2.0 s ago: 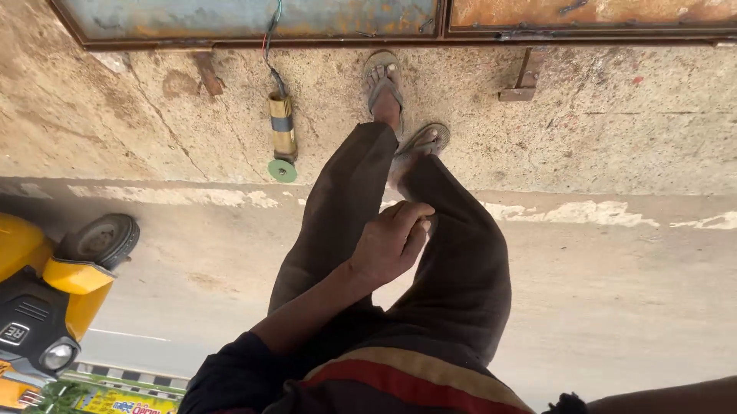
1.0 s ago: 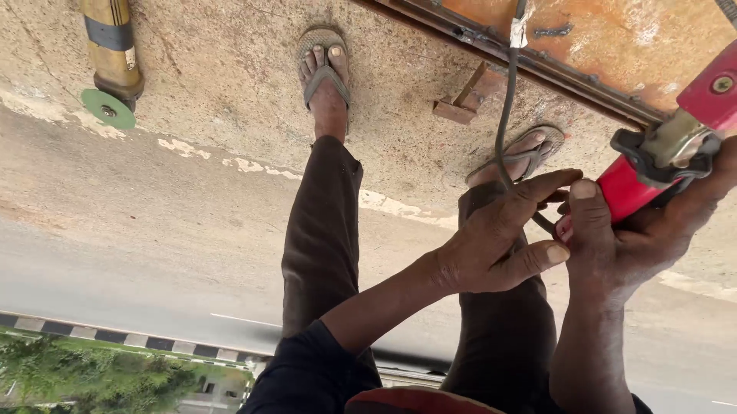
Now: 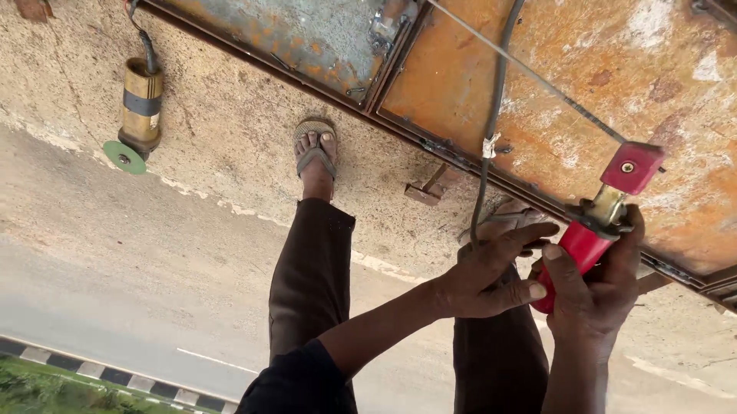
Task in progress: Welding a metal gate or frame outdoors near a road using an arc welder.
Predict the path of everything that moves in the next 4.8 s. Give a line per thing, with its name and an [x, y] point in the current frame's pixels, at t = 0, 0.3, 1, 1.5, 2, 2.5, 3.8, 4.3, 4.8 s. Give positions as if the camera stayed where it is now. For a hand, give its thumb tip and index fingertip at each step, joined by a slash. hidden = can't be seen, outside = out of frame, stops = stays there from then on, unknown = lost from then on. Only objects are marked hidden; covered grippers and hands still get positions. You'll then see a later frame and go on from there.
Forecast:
red welding electrode holder with rod: [597, 224] [601, 211] [594, 217] [590, 203] [594, 202] [595, 197] [605, 182] [594, 188] [596, 186]
left hand: [546, 290]/[550, 227] [553, 290]/[563, 230] [562, 279]/[569, 234] [572, 285]/[572, 223] [580, 289]/[571, 215] [584, 287]/[571, 211] [589, 279]/[574, 193] [581, 284]/[568, 200] [584, 282]/[568, 200]
right hand: [553, 244]/[627, 201] [550, 239]/[648, 200] [549, 243]/[632, 195] [548, 231]/[626, 187] [551, 229]/[632, 181] [554, 227]/[632, 177] [561, 212]/[638, 164] [555, 220]/[626, 166] [554, 216]/[624, 161]

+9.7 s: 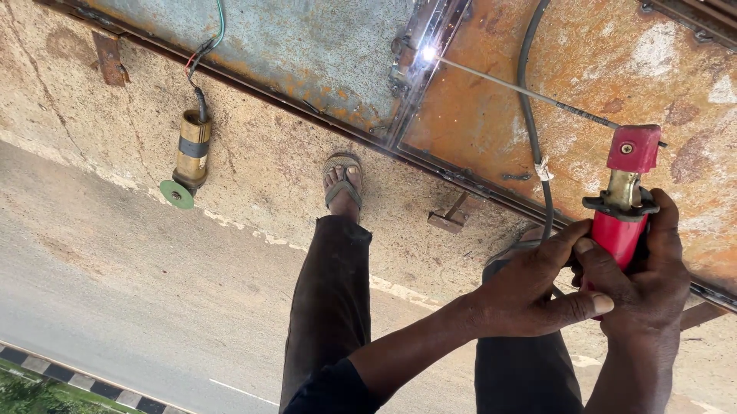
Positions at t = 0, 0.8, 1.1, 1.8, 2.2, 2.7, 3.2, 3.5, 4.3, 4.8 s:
red welding electrode holder with rod: [621, 209] [622, 205] [616, 205] [622, 203] [614, 199] [612, 197] [611, 196] [611, 195] [622, 197] [605, 192]
left hand: [613, 303]/[590, 219] [609, 302]/[591, 222] [613, 295]/[590, 219] [614, 296]/[594, 215] [613, 289]/[589, 220] [612, 289]/[589, 212] [611, 287]/[587, 214] [604, 288]/[587, 213] [606, 287]/[594, 213] [610, 281]/[591, 204]
right hand: [586, 242]/[640, 189] [585, 238]/[643, 192] [582, 236]/[644, 186] [584, 233]/[642, 189] [580, 230]/[638, 180] [578, 230]/[633, 178] [578, 225]/[636, 176] [575, 224]/[627, 176] [583, 226]/[640, 183] [573, 225]/[631, 173]

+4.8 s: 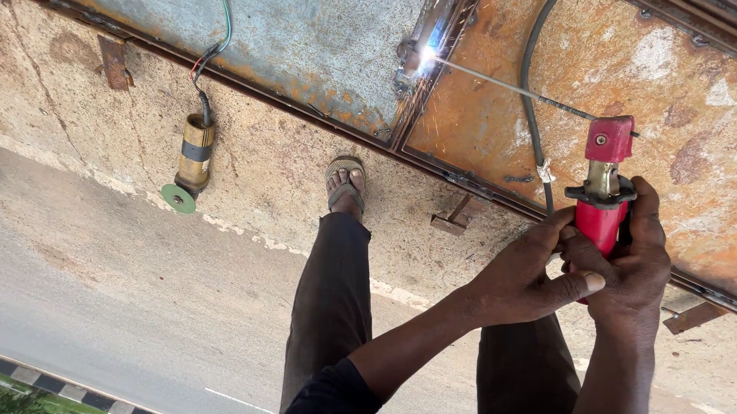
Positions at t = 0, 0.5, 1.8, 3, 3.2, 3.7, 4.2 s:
left hand: [608, 285]/[588, 208] [607, 286]/[585, 208] [605, 289]/[580, 211] [597, 285]/[578, 221] [599, 285]/[581, 214] stops

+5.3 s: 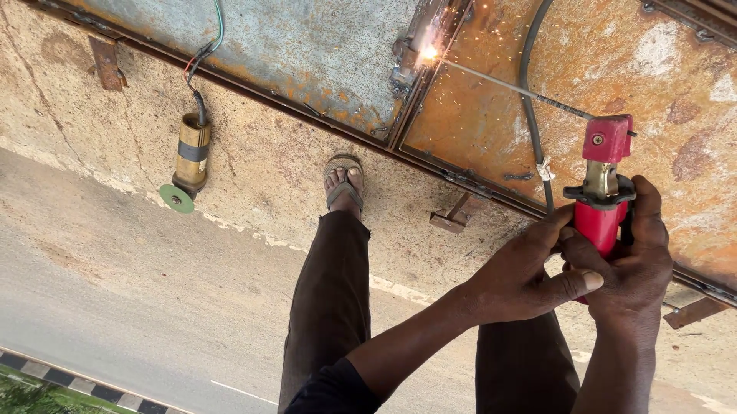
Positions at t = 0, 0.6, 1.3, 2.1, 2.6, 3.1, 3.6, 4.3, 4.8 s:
red welding electrode holder with rod: [600, 197] [600, 201] [504, 309] [458, 293] [458, 285] stops
left hand: [608, 281]/[592, 209] [606, 282]/[589, 211] [514, 343]/[508, 298] [476, 326]/[471, 287] [482, 326]/[474, 285] [482, 323]/[473, 283] [481, 326]/[471, 279] [483, 324]/[473, 276] [484, 324]/[478, 280]
right hand: [568, 230]/[630, 177] [567, 231]/[626, 181] [493, 311]/[548, 305] [458, 299]/[495, 293] [466, 298]/[495, 287] [468, 295]/[492, 286] [458, 296]/[493, 282] stops

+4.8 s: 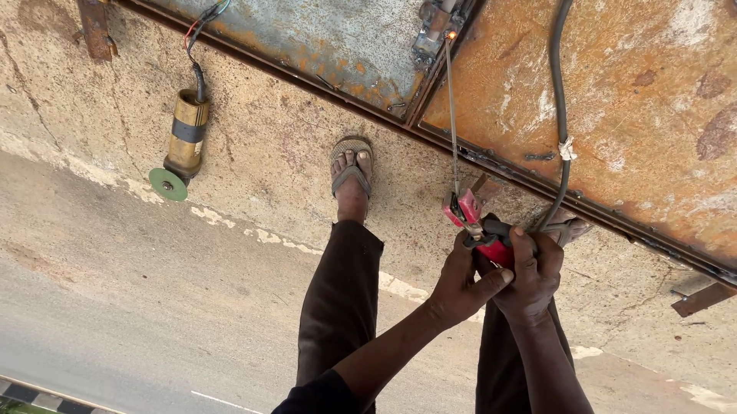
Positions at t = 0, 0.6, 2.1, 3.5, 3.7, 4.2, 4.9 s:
right hand: [477, 251]/[517, 228] [476, 247]/[516, 223] [479, 247]/[521, 224] [478, 244]/[519, 216] stops

